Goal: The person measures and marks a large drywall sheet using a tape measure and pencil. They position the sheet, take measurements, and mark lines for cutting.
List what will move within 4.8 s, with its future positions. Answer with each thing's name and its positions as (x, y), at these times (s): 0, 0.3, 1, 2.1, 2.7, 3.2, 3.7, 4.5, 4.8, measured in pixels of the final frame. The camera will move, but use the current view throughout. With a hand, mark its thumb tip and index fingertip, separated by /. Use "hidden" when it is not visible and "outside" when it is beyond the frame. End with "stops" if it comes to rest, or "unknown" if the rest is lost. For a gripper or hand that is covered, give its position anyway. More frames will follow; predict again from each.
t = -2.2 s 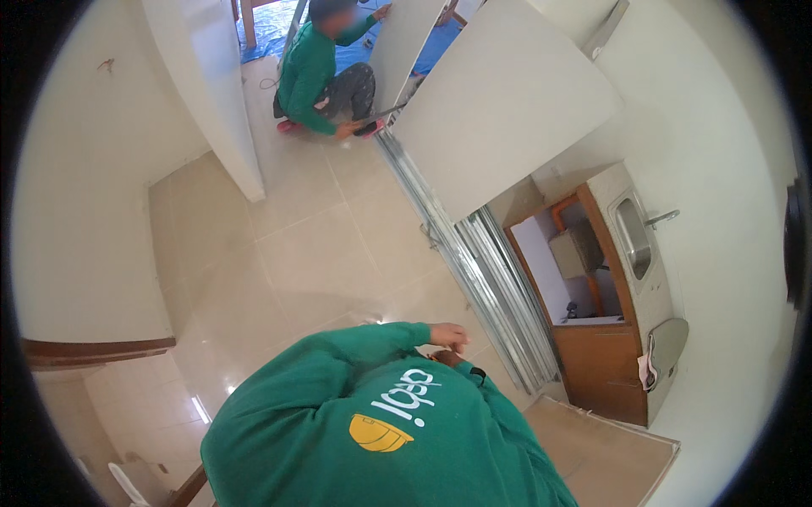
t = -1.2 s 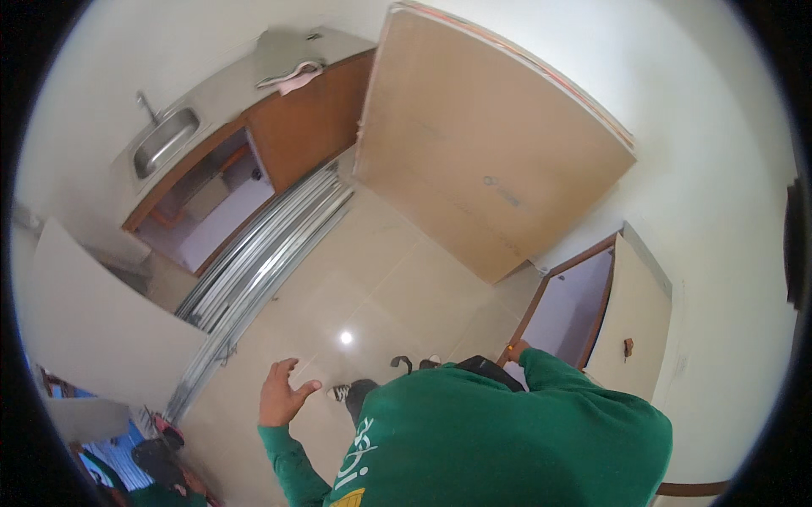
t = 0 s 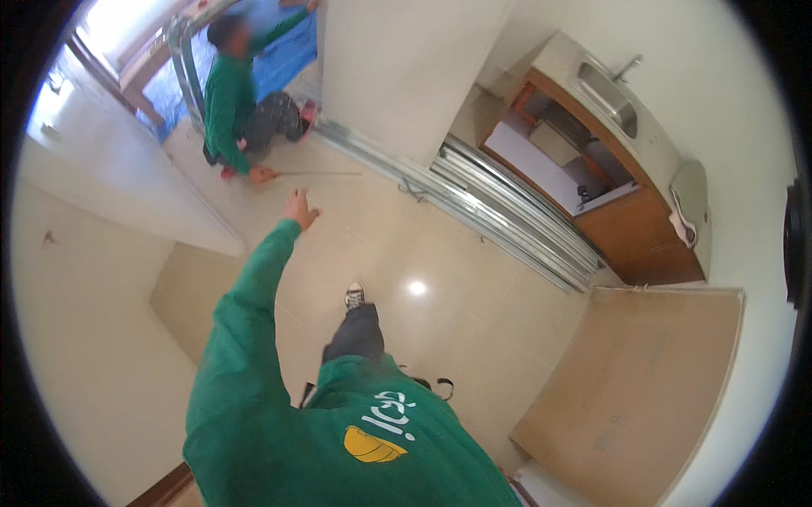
hand saw with wooden handle: (308, 174) (309, 175) (309, 178) (445, 265) (550, 495) outside outside outside outside
large drywall sheet: (628, 393) (628, 393) (628, 393) (628, 393) (628, 393) (628, 393) (628, 393) (631, 419) (635, 428)
left hand: (324, 213)/(310, 189) (308, 204)/(299, 180) (290, 195)/(296, 175) (372, 263)/(374, 254) outside/(503, 501) outside outside stops
right hand: (485, 460)/(480, 464) (479, 455)/(478, 459) (379, 478)/(374, 486) (353, 404)/(358, 410) (452, 498)/outside outside outside outside outside

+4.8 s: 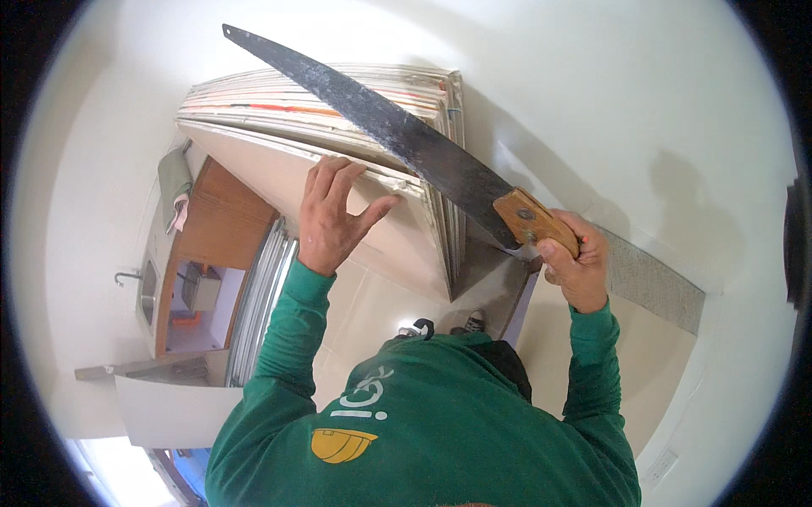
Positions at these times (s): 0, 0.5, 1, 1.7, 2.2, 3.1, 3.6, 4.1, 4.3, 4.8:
hand saw with wooden handle: (419, 144) (406, 153) (407, 147) (403, 159) (409, 163) (415, 165) (425, 167) (482, 199) (527, 205) (502, 180)
large drywall sheet: (336, 213) (343, 210) (335, 202) (332, 214) (332, 214) (332, 214) (332, 214) (332, 214) (332, 214) (313, 216)
left hand: (394, 202)/(363, 167) (389, 197)/(365, 164) (385, 193)/(364, 166) (398, 210)/(382, 187) (417, 206)/(399, 178) (418, 201)/(398, 176) (414, 202)/(387, 176) (333, 165)/(323, 152) (339, 158)/(328, 151) (344, 150)/(333, 153)
right hand: (539, 244)/(539, 220) (526, 243)/(529, 216) (529, 244)/(532, 218) (527, 240)/(531, 212) (532, 249)/(534, 217) (530, 248)/(534, 217) (542, 260)/(546, 233) (609, 297)/(614, 270) (676, 303)/(684, 264) unknown

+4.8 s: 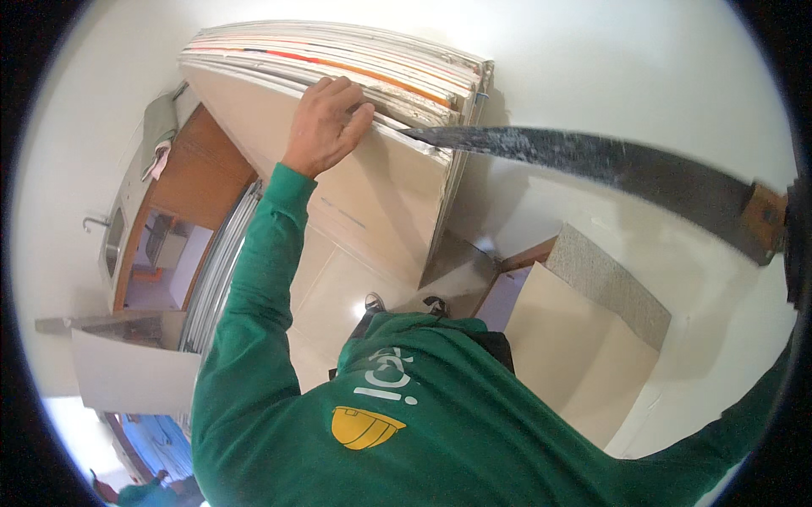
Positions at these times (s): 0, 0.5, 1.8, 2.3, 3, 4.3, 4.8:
hand saw with wooden handle: (531, 163) (523, 78) (493, 197) (476, 233) (496, 266) (439, 256) (454, 264)
large drywall sheet: (332, 165) (316, 161) (387, 179) (413, 187) (293, 203) (360, 191) (357, 187)
left hand: (368, 108)/(354, 109) (368, 120)/(357, 121) (435, 158)/(399, 146) (462, 194)/(414, 166) (473, 202)/(447, 176) (442, 184)/(419, 153) (442, 180)/(421, 149)

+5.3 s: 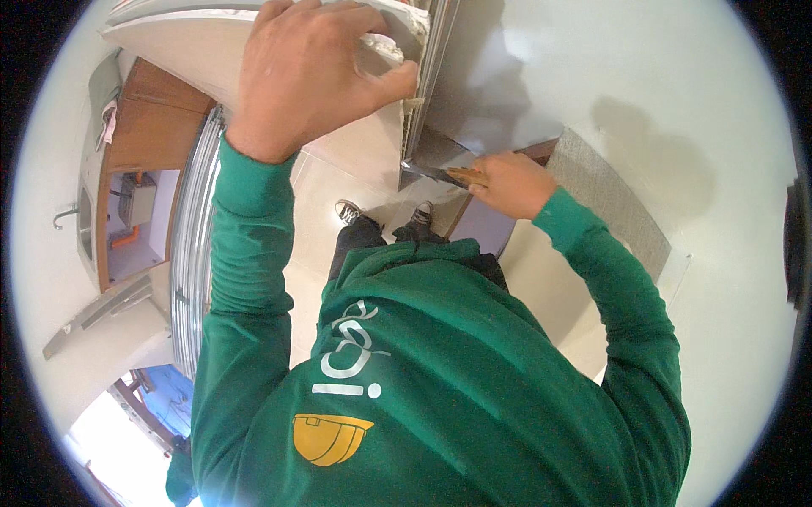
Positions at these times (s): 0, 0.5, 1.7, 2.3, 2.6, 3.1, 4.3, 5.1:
hand saw with wooden handle: (435, 174) (416, 171) (404, 173) (402, 181) (410, 183) (414, 185) (416, 195) (441, 197)
large drywall sheet: (279, 89) (292, 83) (322, 52) (380, 54) (383, 75) (394, 70) (376, 108) (385, 102)
left hand: (406, 71)/(376, 37) (401, 74)/(379, 34) (371, 85)/(377, 28) (413, 101)/(370, 29) (409, 101)/(369, 29) (409, 105)/(358, 21) (394, 128)/(308, 46) (391, 142)/(335, 58)
right hand: (477, 191)/(484, 182) (426, 182)/(433, 176) (412, 185)/(412, 184) (413, 188)/(413, 186) (420, 201)/(421, 200) (422, 200)/(423, 200) (421, 219)/(422, 221) (441, 204)/(443, 207)

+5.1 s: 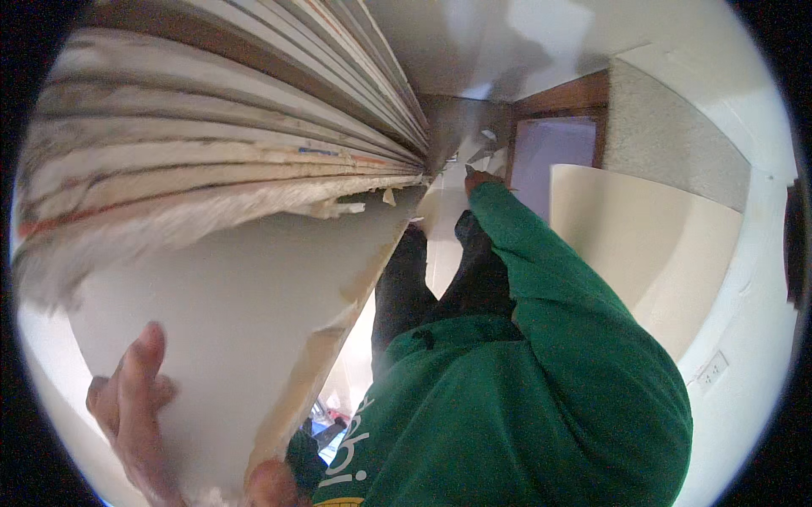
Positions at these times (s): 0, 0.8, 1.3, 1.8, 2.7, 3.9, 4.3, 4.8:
hand saw with wooden handle: (469, 171) (543, 380) (644, 325) (663, 320) stops
large drywall sheet: (235, 323) (148, 392) (242, 429) (205, 455) (207, 425) (207, 398) (209, 396) (166, 402)
yellow pencil: hidden hidden hidden hidden (459, 230) (447, 379) hidden hidden
left hand: (271, 480)/(129, 344) (224, 408)/(96, 262) (248, 427)/(206, 422) (302, 461)/(281, 473) (309, 474)/(288, 473) outside/(284, 494) outside/(287, 503) (158, 416)/(121, 374)
right hand: (473, 177)/(477, 178) (572, 427)/(572, 400) (622, 385)/(613, 377) (617, 329)/(619, 321) (412, 172)/(419, 177) (394, 439)/(364, 429) (432, 269)/(435, 239) (415, 326)/(392, 271)

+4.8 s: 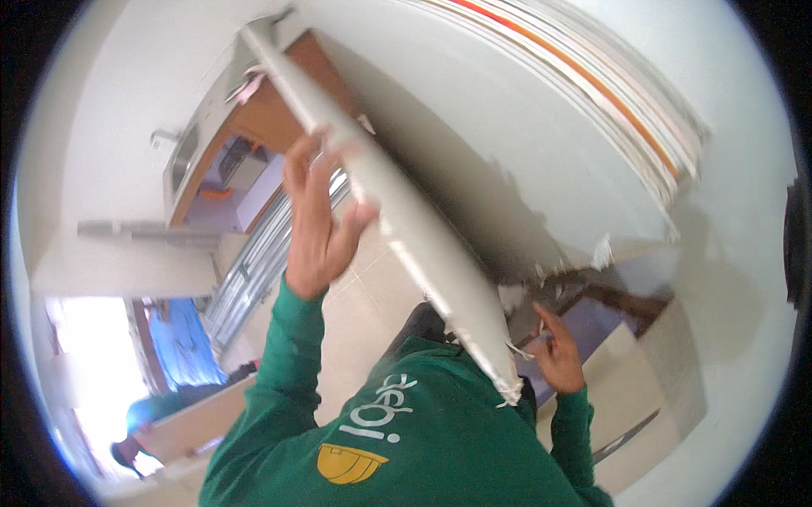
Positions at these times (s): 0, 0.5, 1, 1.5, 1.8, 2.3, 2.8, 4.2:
large drywall sheet: (400, 222) (330, 191) (255, 266) (232, 276) (231, 294) (284, 235) (288, 220) (155, 320)
left hand: (389, 219)/(347, 149) (395, 207)/(322, 166) (254, 239)/(252, 208) (221, 251)/(220, 232) (230, 242)/(220, 229) (241, 203)/(231, 192) (230, 200)/(230, 196) (144, 388)/(146, 398)
right hand: (526, 342)/(540, 307) (503, 343)/(482, 353) (300, 385)/(302, 360) (250, 392)/(256, 371) (258, 396)/(260, 370) (247, 122)/(252, 108) (237, 81)/(232, 72) (125, 122)/(119, 93)

